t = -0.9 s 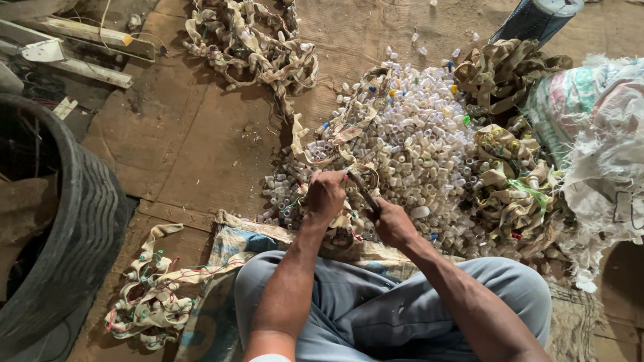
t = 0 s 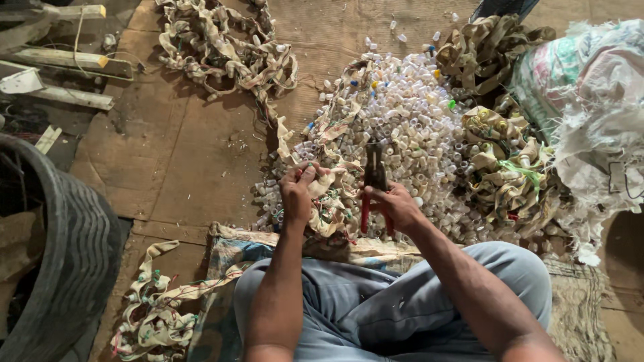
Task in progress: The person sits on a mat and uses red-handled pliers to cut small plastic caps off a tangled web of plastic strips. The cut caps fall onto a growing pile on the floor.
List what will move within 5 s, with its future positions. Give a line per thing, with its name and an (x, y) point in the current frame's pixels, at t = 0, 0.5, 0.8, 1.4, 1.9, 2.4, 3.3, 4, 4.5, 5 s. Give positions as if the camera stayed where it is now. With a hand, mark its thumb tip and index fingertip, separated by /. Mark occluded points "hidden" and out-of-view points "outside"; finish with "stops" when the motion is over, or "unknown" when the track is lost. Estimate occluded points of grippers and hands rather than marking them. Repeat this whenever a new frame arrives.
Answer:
red-handled pliers: (376, 185) (387, 175) (371, 183) (382, 174) (385, 167) (371, 192) (374, 186) (390, 172) (390, 188) (360, 196)
left hand: (310, 167)/(319, 167) (343, 184)/(351, 191) (352, 187)/(348, 182) (359, 197)/(359, 175) (350, 194)/(353, 178) (335, 176)/(334, 173) (328, 170)/(327, 171) (325, 166)/(327, 163) stops
right hand: (368, 187)/(362, 189) (368, 184)/(371, 177) (354, 197)/(360, 178) (364, 185)/(368, 173) (369, 179)/(377, 165) (366, 198)/(365, 193) (368, 194)/(369, 200) (385, 199)/(371, 167) (387, 188)/(385, 189) (375, 220)/(372, 212)

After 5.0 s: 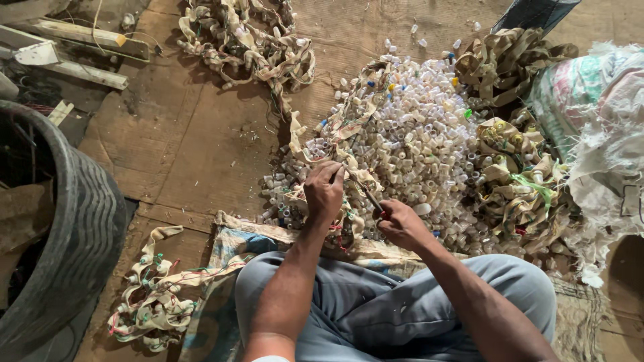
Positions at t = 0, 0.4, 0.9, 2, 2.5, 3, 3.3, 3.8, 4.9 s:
red-handled pliers: (370, 198) (370, 196) (369, 197) (368, 196) (371, 202) (368, 209) (388, 202) (377, 211) (377, 162)
tangled beige plastic strip with caps: (340, 196) (341, 195) (341, 196) (342, 196) (340, 198) (338, 196) (332, 200) (323, 201) (326, 197)
left hand: (341, 168)/(339, 163) (342, 169)/(341, 164) (347, 176)/(345, 176) (336, 172)/(339, 170) (350, 176)/(349, 182) (331, 169)/(340, 163) (312, 160)/(311, 156) (304, 163)/(309, 164) (317, 185)/(331, 193)
right hand: (383, 223)/(381, 215) (379, 222)/(378, 216) (385, 223)/(381, 216) (376, 216)/(366, 211) (361, 210)/(368, 223) (364, 226)/(369, 231) (381, 212)/(388, 226) (369, 218)/(371, 228) (361, 178)/(366, 171)

